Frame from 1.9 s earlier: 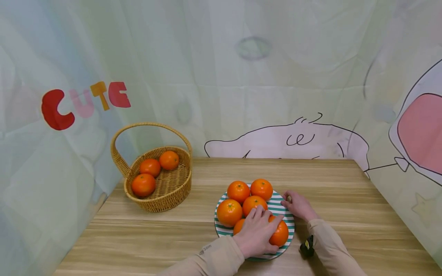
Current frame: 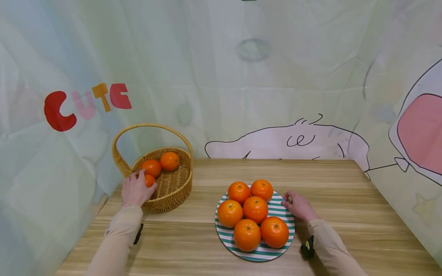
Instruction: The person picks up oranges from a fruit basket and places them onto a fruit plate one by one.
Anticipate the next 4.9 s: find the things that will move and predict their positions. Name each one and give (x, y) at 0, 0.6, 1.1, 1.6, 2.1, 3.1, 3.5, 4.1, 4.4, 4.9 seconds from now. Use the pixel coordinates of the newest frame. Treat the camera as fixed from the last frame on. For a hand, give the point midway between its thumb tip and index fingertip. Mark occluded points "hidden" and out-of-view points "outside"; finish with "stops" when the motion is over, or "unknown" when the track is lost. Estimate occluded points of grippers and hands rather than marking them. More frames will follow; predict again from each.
orange: (144, 184) (148, 185) (150, 184) (158, 173) (168, 170) (196, 169) (208, 171) (222, 175) (229, 176) (240, 175)
left hand: (143, 176) (148, 182) (149, 181) (156, 170) (165, 166) (193, 164) (204, 165) (219, 172) (227, 172) (238, 169)

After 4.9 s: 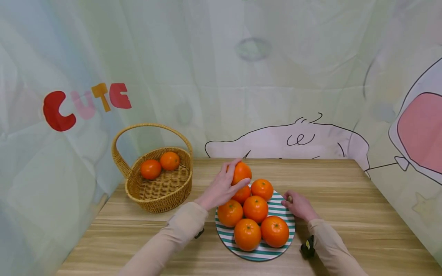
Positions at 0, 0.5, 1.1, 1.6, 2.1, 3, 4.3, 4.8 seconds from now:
orange: (240, 175) (249, 174) (259, 177) (266, 183) (270, 186) (276, 192) (282, 202) (283, 203)
left hand: (238, 168) (247, 169) (255, 173) (262, 179) (266, 182) (271, 188) (279, 202) (280, 204)

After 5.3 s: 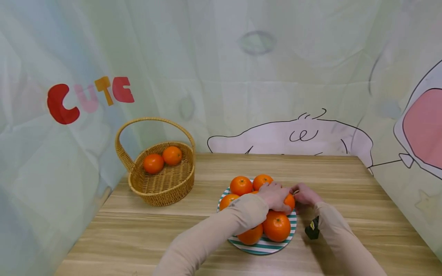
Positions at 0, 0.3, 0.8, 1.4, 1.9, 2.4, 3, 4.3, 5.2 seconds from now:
orange: (173, 156) (173, 156) (173, 156) (173, 156) (173, 156) (173, 156) (173, 155) (172, 160) (170, 171)
left hand: (280, 201) (280, 204) (278, 193) (205, 160) (178, 158) (172, 159) (173, 159) (170, 159) (169, 170)

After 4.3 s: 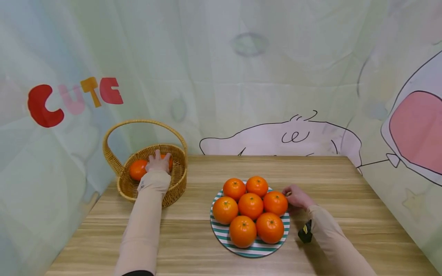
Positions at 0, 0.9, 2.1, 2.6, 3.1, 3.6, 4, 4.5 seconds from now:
orange: (163, 163) (162, 174) (174, 170) (187, 171) (200, 174) (216, 177) (225, 181) (233, 182)
left hand: (161, 162) (160, 173) (170, 165) (182, 167) (197, 170) (212, 174) (220, 176) (228, 177)

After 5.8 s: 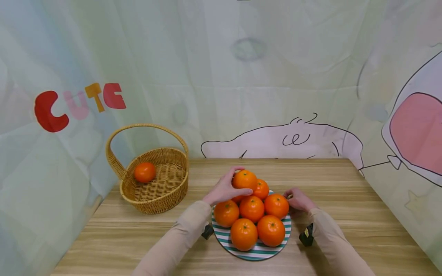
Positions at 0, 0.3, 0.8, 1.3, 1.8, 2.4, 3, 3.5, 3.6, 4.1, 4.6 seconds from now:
left hand: (240, 178) (242, 179) (243, 180) (244, 179) (244, 179) (224, 168) (169, 161) (147, 169) (144, 170) stops

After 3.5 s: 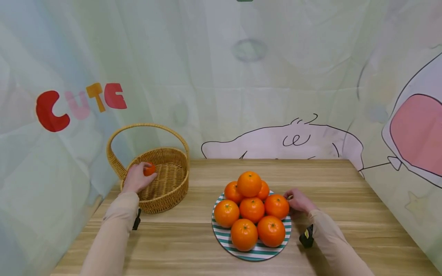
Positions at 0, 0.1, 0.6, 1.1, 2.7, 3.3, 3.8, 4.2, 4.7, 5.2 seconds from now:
orange: (146, 172) (146, 172) (146, 173) (147, 173) (145, 182) (149, 178) (155, 175) (160, 174) (171, 174) (183, 178)
left hand: (147, 169) (144, 170) (144, 173) (144, 173) (146, 181) (149, 176) (152, 173) (156, 171) (168, 169) (180, 174)

